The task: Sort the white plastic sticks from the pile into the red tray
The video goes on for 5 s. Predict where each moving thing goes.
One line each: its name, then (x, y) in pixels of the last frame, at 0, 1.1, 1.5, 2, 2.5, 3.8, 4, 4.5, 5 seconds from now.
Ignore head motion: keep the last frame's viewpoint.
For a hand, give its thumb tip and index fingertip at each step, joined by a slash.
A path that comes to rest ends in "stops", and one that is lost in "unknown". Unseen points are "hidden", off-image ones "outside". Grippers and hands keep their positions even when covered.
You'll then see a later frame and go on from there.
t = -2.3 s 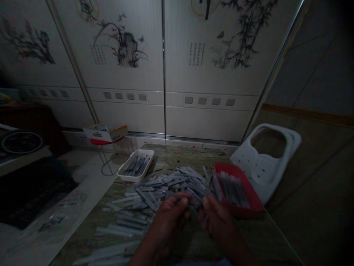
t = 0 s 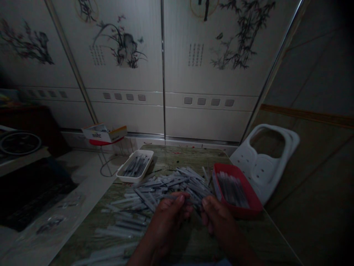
translucent white plastic stick with dark core: (195, 205) (204, 195) (204, 196) (203, 195) (200, 195) (203, 196) stops
left hand: (184, 197)/(189, 197) (185, 216)/(190, 215) (190, 219)/(193, 220) (186, 206)/(187, 198) (181, 196)/(179, 190) (179, 209)/(181, 203) (179, 209)/(182, 204) (179, 208)/(184, 206) (184, 198)/(182, 190)
right hand: (204, 198)/(204, 216) (223, 191)/(221, 198) (223, 191)/(221, 199) (225, 190)/(222, 197) (222, 192)/(218, 197) (222, 190)/(220, 196) stops

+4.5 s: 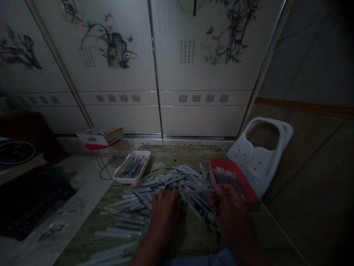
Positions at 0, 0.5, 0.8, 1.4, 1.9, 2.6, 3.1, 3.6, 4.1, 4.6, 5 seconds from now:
translucent white plastic stick with dark core: (199, 191) (199, 191) (198, 192) (185, 200) (181, 200) (182, 201) (182, 202) (179, 197) (194, 198) (225, 176) (227, 176)
left hand: (176, 206)/(181, 203) (179, 196)/(177, 187) (177, 195)/(174, 187) (169, 189)/(166, 184) (171, 190)/(170, 185) (174, 190)/(174, 184) (174, 189)/(174, 183) (170, 187)/(168, 180) (172, 188)/(170, 180) (159, 184)/(158, 180) (156, 184)/(155, 181)
right hand: (217, 185)/(214, 190) (219, 185)/(216, 190) (219, 186)/(216, 192) (199, 200)/(200, 202) (188, 209)/(182, 205) (188, 211)/(182, 209) (187, 214)/(180, 207) (185, 204)/(179, 203) (199, 202)/(197, 200) (232, 180)/(229, 177) (232, 180)/(229, 179)

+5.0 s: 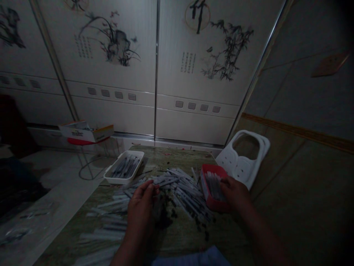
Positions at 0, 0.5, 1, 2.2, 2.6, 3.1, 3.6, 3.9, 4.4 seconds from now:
white plastic tube stick: hidden hidden hidden (148, 193) (149, 193) (151, 195) (154, 196) (157, 196) (161, 197)
thin pen refill stick: hidden hidden hidden hidden hidden (175, 206) (174, 213) (173, 212) (175, 214)
left hand: (154, 185)/(153, 181) (152, 186)/(150, 182) (159, 188)/(158, 185) (144, 185)/(144, 188) (144, 185)/(144, 188) unknown
right hand: (222, 184)/(219, 183) (194, 217)/(193, 220) (191, 218)/(191, 221) (168, 203)/(168, 204) (168, 203)/(168, 204) (181, 217)/(181, 220) (182, 225)/(179, 228) (182, 222)/(180, 224) (186, 224)/(184, 225)

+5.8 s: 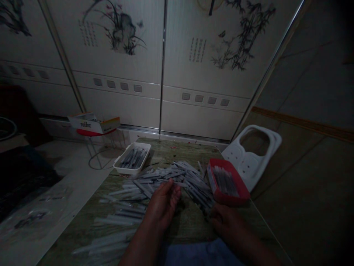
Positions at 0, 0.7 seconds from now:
right hand: (215, 220)/(215, 223) (198, 197)/(199, 198)

